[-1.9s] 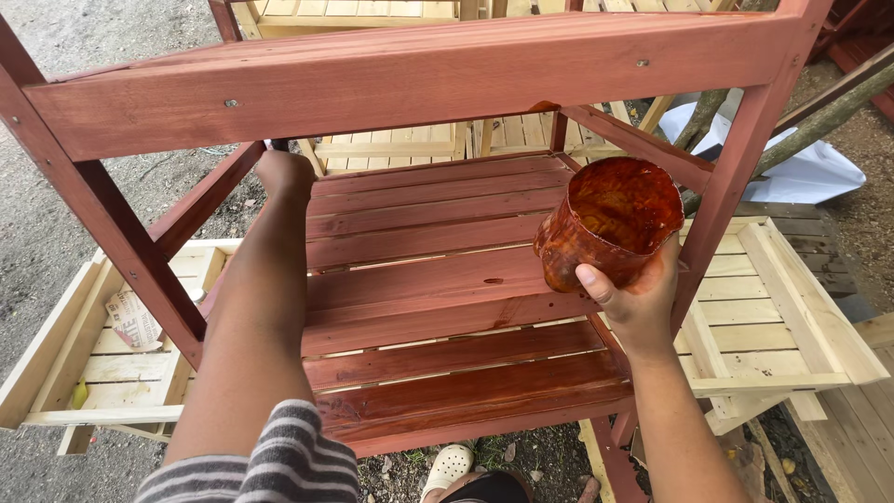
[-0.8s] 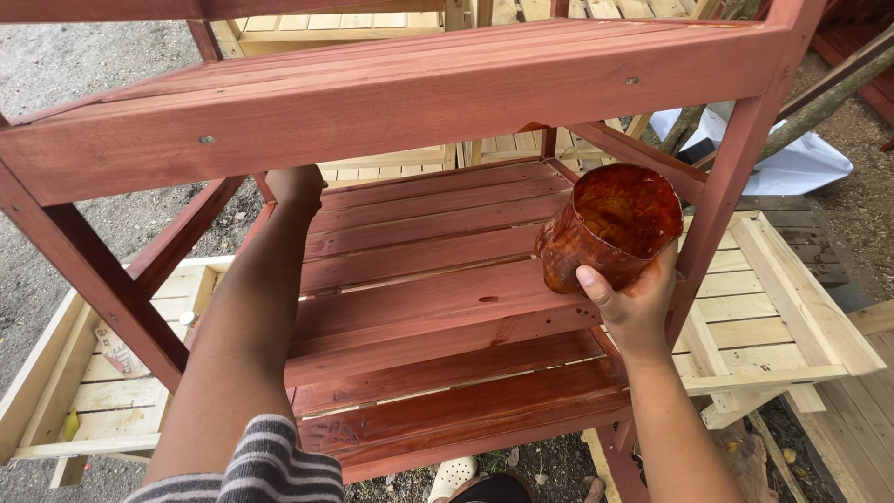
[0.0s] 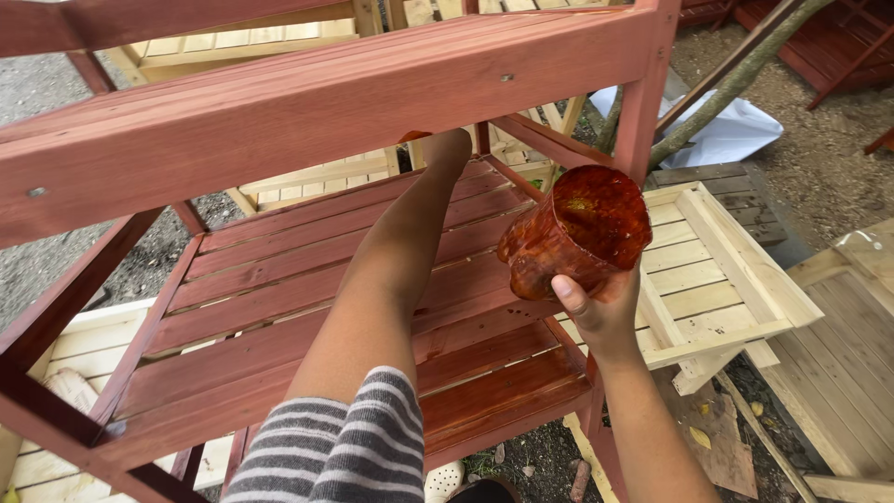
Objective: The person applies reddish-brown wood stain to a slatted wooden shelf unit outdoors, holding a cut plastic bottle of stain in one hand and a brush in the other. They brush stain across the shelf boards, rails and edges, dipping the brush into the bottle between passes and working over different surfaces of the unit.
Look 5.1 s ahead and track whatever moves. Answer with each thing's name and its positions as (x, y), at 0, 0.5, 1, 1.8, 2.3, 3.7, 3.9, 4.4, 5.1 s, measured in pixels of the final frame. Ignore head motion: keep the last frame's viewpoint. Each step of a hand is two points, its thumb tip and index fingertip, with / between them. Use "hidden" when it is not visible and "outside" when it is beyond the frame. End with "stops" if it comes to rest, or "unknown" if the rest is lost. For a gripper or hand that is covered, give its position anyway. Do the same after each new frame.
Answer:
cut plastic bottle of stain: (578, 232) (582, 232) (571, 221) (575, 228) (567, 225) (466, 238) (513, 252) (625, 280) (514, 227)
white-handled paintbrush: hidden hidden (253, 179) (404, 162) hidden (110, 274) (79, 310) (365, 210) (252, 212)
left hand: (459, 120)/(457, 111) (429, 130)/(446, 128) (254, 176)/(254, 184) (457, 150)/(454, 155) (391, 167)/(392, 135) (169, 289)/(165, 295) (160, 326)/(127, 331) (371, 246)/(368, 244) (272, 232)/(247, 223)
right hand: (557, 280)/(596, 210) (558, 281)/(607, 210) (543, 265)/(600, 197) (547, 276)/(605, 207) (535, 272)/(590, 205) (447, 294)/(482, 209) (488, 311)/(534, 223) (592, 329)/(644, 253) (484, 283)/(538, 204)

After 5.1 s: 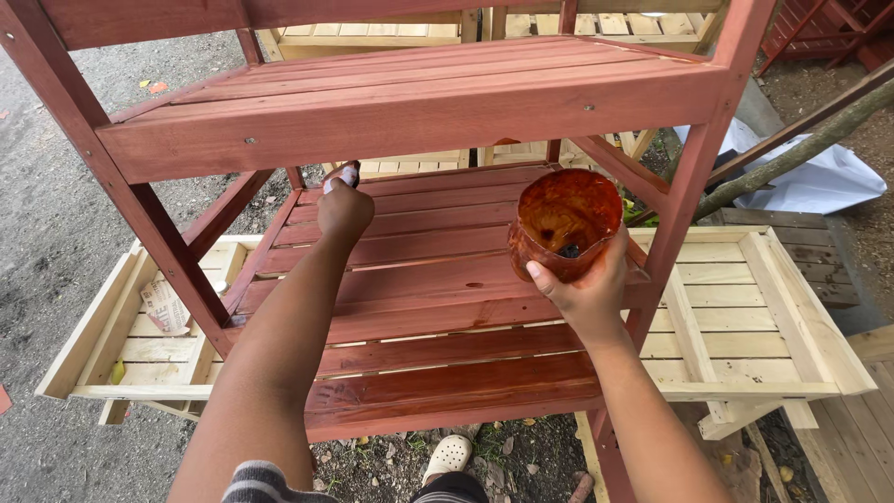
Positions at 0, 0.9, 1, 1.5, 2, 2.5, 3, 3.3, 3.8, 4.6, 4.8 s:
cut plastic bottle of stain: (566, 224) (506, 203) stops
left hand: (357, 197)/(338, 186) (374, 120)/(369, 105) (373, 120)/(367, 104) (367, 122)/(358, 103) (377, 129)/(367, 107) (378, 136)/(367, 111) (389, 138)/(378, 107) (354, 172)/(342, 143) (357, 150)/(339, 128) (360, 131)/(341, 114) (338, 135)/(319, 118)
right hand: (530, 266)/(590, 207) (478, 236)/(526, 180) stops

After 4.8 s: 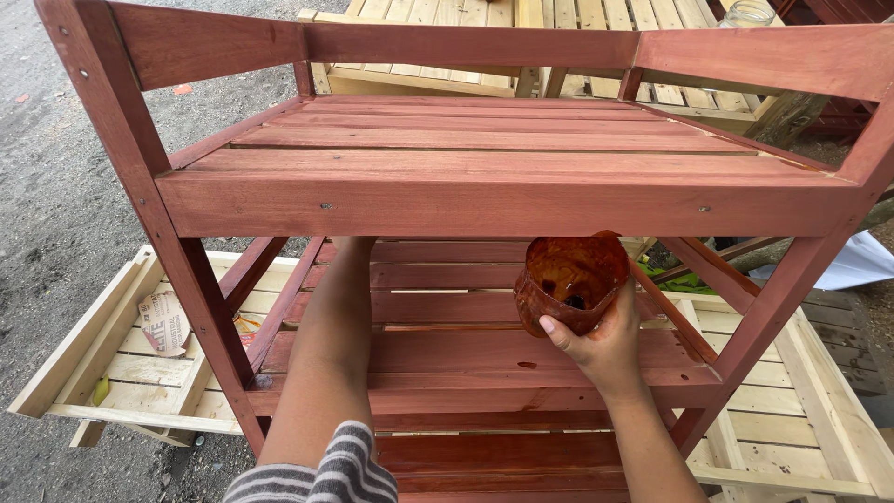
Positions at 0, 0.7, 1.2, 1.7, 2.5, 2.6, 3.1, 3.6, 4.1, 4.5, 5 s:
cut plastic bottle of stain: (573, 282) (571, 282) (574, 285) (570, 280) (565, 283) (566, 282) (565, 285) (583, 285) (751, 413) (761, 434) (755, 438)
white-handled paintbrush: hidden hidden hidden hidden hidden hidden hidden hidden (538, 226) (575, 231) (596, 244)
left hand: (382, 176)/(364, 156) (406, 173)/(391, 153) (404, 177)/(393, 156) (375, 223)/(368, 217) (347, 197)/(335, 199) (346, 197)/(339, 203) (342, 185)/(327, 184) (406, 220)/(401, 226) (526, 245)/(519, 231) (563, 253)/(559, 242) (587, 204)/(587, 190)
right hand: (542, 319)/(593, 258) (541, 320)/(592, 259) (542, 323)/(594, 259) (541, 318)/(591, 257) (537, 323)/(584, 260) (536, 323)/(586, 258) (538, 323)/(589, 261) (554, 329)/(606, 261) (706, 453)/(785, 394) (713, 465)/(795, 417) (715, 475)/(787, 424)

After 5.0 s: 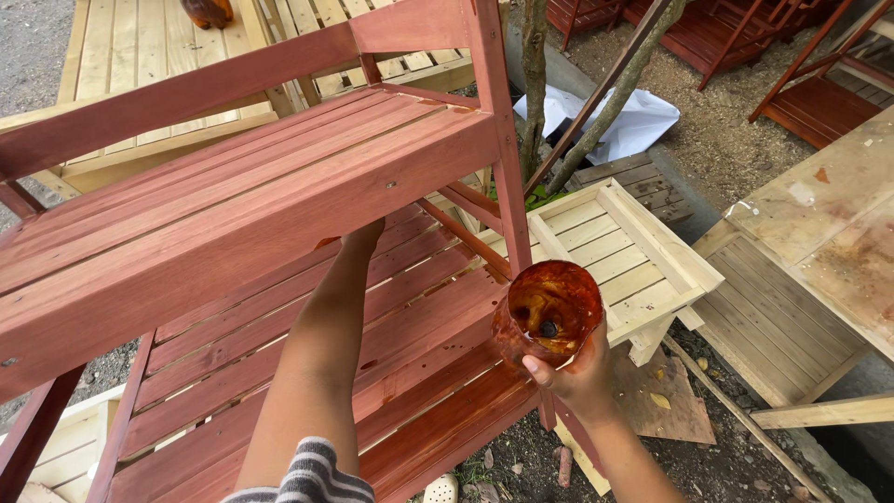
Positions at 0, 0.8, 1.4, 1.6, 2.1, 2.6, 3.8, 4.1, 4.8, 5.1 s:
cut plastic bottle of stain: (548, 316) (518, 323) (519, 324) (517, 323) (517, 322) (517, 322) (514, 319) (515, 323) (515, 323) (513, 315)
white-handled paintbrush: (410, 214) (441, 227) (401, 217) (408, 224) (451, 238) (445, 211) (438, 201) (419, 191) (414, 195) (427, 201)
left hand: (388, 183)/(384, 171) (430, 254)/(430, 232) (383, 265)/(365, 253) (402, 260)/(367, 259) (434, 267)/(427, 247) (424, 241)/(419, 228) (422, 226)/(418, 218) (405, 205)/(402, 197) (405, 203)/(401, 199) (409, 228)/(406, 208)
right hand: (529, 360)/(567, 291) (501, 365)/(536, 298) (501, 364)/(539, 299) (498, 361)/(538, 298) (497, 363)/(537, 297) (501, 361)/(534, 294) (501, 358)/(531, 289) (502, 363)/(531, 295) (501, 363)/(530, 295) (500, 357)/(531, 286)

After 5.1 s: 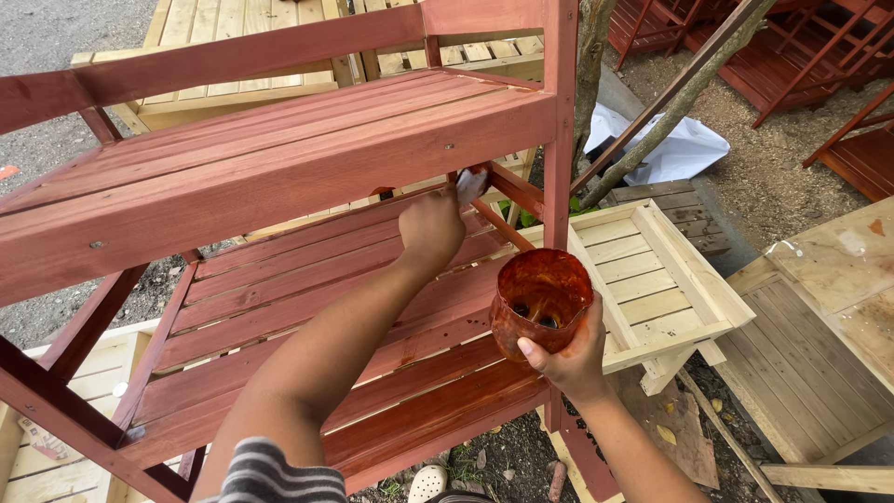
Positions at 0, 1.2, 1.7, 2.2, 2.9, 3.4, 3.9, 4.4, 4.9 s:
cut plastic bottle of stain: (541, 303) (547, 329) (541, 302) (543, 297) (543, 293) (541, 297) (553, 289) (577, 369) (609, 402)
white-handled paintbrush: (469, 186) hidden (503, 213) (445, 192) (518, 213) (505, 212) (422, 252) (575, 401) hidden
left hand: (448, 209)/(447, 190) (468, 171)/(454, 161) (484, 227)/(479, 227) (429, 208)/(427, 204) (498, 237)/(494, 228) (490, 233)/(485, 224) (426, 295)/(418, 291) (530, 426)/(539, 400) (597, 418)/(583, 418)
right hand: (522, 342)/(562, 279) (532, 362)/(571, 298) (523, 335)/(564, 275) (527, 332)/(565, 271) (526, 329)/(564, 268) (520, 333)/(562, 270) (530, 328)/(572, 268) (560, 420)/(581, 339) (570, 458)/(592, 362)

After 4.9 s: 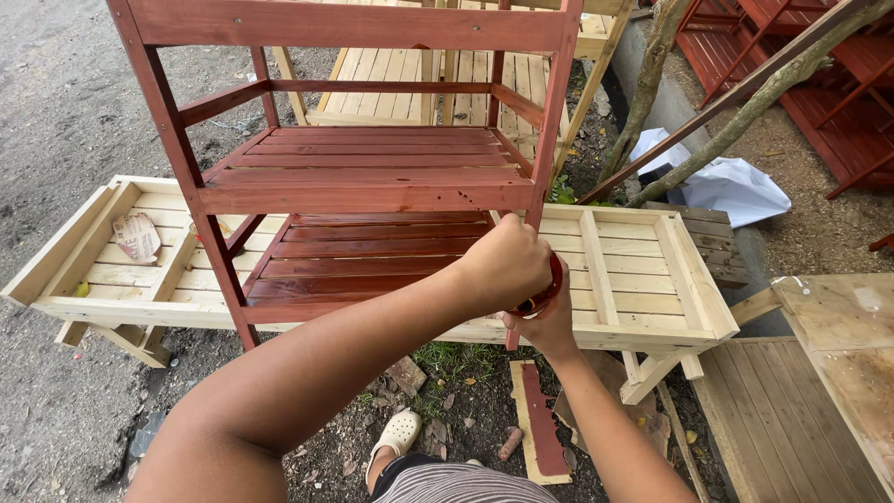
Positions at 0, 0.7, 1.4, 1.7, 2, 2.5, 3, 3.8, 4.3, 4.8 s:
cut plastic bottle of stain: (542, 284) (513, 249) (556, 263) (547, 260) (546, 250) (565, 245) (577, 247) (576, 255) (513, 271) (493, 234)
white-handled paintbrush: hidden hidden (514, 204) (529, 225) (539, 236) (552, 224) (567, 235) (507, 193) (490, 166) (509, 173)
left hand: (524, 277)/(513, 274) (467, 245)/(462, 234) (472, 229)/(485, 210) (483, 252)/(495, 235) (498, 256)/(509, 240) (517, 251)/(526, 241) (532, 264)/(540, 248) (468, 196)/(472, 190) (460, 162)/(468, 157) (480, 166)/(489, 163)
right hand: (498, 313)/(540, 253) (473, 270)/(520, 233) (504, 273)/(573, 250) (502, 270)/(569, 237) (504, 269)/(565, 224) (536, 278)/(582, 209) (551, 281)/(590, 210) (541, 270)/(599, 244) (491, 300)/(522, 263) (468, 265)/(499, 227)

